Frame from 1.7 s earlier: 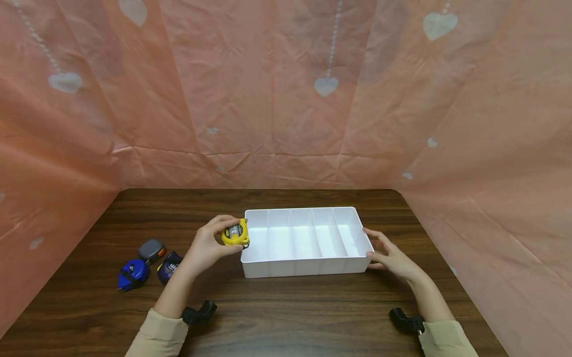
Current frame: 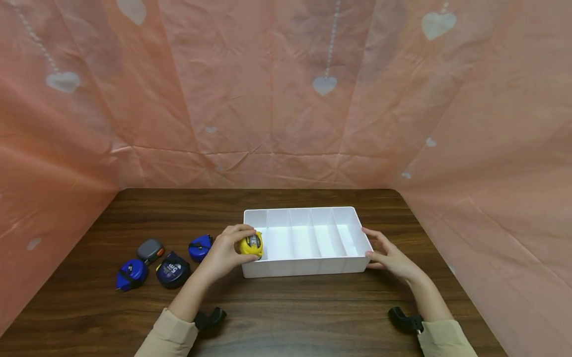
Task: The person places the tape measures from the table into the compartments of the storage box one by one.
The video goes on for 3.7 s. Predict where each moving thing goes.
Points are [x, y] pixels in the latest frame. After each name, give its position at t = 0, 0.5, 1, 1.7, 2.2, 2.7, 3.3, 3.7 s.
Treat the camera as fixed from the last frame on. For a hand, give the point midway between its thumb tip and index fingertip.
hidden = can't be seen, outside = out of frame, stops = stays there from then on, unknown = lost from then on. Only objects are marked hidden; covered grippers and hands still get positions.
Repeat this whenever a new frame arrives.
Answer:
left hand: [264, 245] [265, 247] [264, 249] [257, 246] [249, 245] [242, 245] [229, 245] [222, 244]

